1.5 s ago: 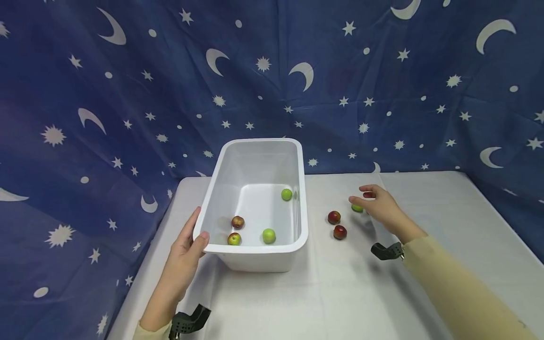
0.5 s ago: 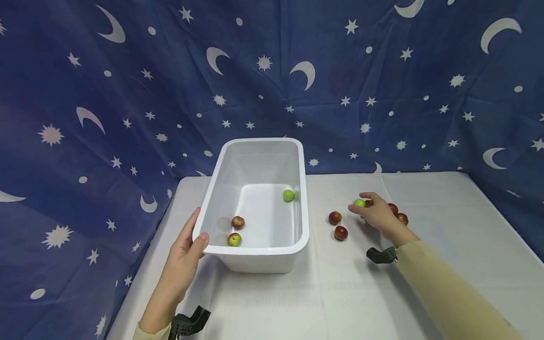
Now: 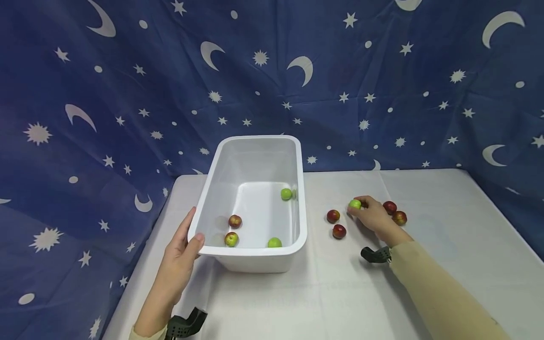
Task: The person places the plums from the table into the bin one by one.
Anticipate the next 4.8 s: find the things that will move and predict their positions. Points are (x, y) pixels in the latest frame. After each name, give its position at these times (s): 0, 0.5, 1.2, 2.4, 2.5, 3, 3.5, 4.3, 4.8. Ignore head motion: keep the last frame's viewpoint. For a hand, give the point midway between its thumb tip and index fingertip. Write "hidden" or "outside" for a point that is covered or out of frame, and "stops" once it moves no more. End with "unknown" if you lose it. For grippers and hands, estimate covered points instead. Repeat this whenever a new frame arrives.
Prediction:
green plum: (355, 205) (359, 205) (356, 206) (336, 174) (333, 171) (313, 161) (285, 164) (255, 178) (254, 188)
right hand: (352, 204) (356, 205) (353, 205) (333, 174) (330, 172) (311, 163) (283, 165) (254, 180) (254, 190)

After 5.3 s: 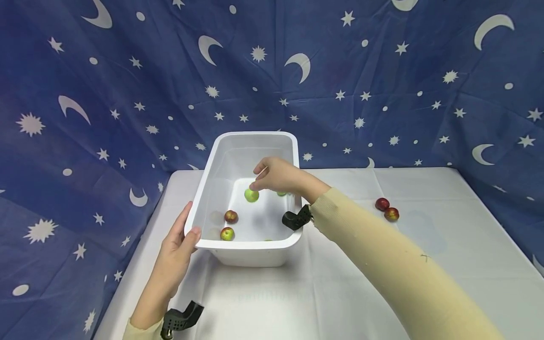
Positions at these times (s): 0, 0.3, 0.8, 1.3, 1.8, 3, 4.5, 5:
green plum: (252, 195) (237, 227) stops
red and yellow plum: (392, 214) (392, 214) (392, 214) (392, 214) (392, 214) (390, 214) (380, 189) (362, 177)
right hand: (252, 182) (258, 173) (308, 169) (349, 187) (379, 197) (388, 212) (377, 188) (358, 178)

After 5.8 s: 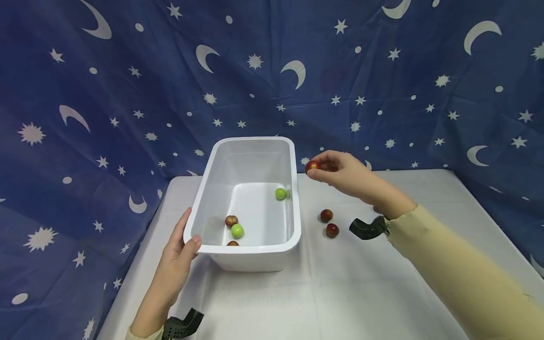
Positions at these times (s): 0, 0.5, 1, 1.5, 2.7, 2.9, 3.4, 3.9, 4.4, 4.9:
red and yellow plum: (313, 167) (283, 166) (253, 170) (244, 187) (270, 185) stops
right hand: (307, 171) (278, 168) (252, 169) (245, 189) (248, 187) (252, 179) (278, 167) (312, 178) (328, 212) (332, 226)

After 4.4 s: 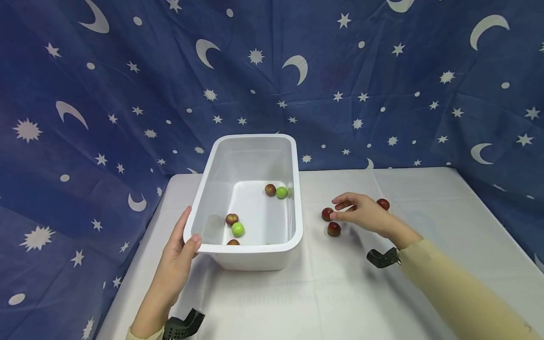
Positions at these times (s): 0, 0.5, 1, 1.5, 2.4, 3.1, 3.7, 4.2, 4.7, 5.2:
dark red plum: (334, 229) (334, 229) (334, 229) (336, 229) (349, 208) (344, 187) (333, 177) (313, 174) (298, 169) (271, 167)
right hand: (330, 210) (334, 225) (331, 230) (333, 230) (345, 210) (340, 190) (328, 180) (308, 177) (293, 171) (265, 170)

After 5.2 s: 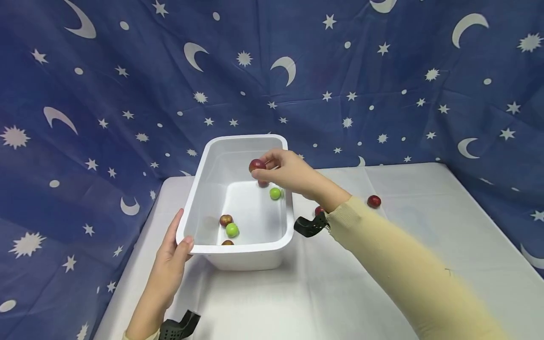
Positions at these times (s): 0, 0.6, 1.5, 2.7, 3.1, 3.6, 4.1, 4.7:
dark red plum: (258, 167) (240, 182) (265, 197) stops
right hand: (255, 171) (240, 186) (241, 189) (316, 177) (351, 183) (373, 189) (373, 197) (371, 199)

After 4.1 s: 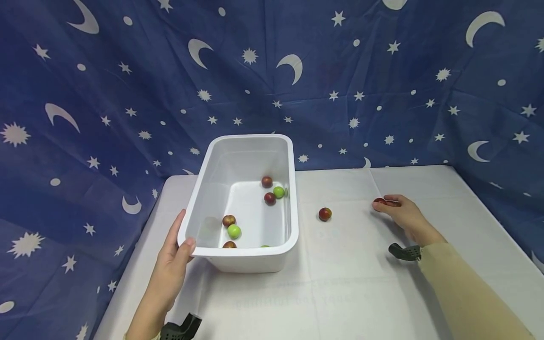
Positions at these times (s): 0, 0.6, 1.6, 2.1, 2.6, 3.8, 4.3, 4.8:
dark red plum: (379, 204) (380, 204) (380, 194) (358, 179) (338, 172) (295, 153) (261, 150) (244, 169)
right hand: (379, 199) (377, 202) (377, 193) (356, 179) (337, 172) (291, 153) (258, 152) (242, 171)

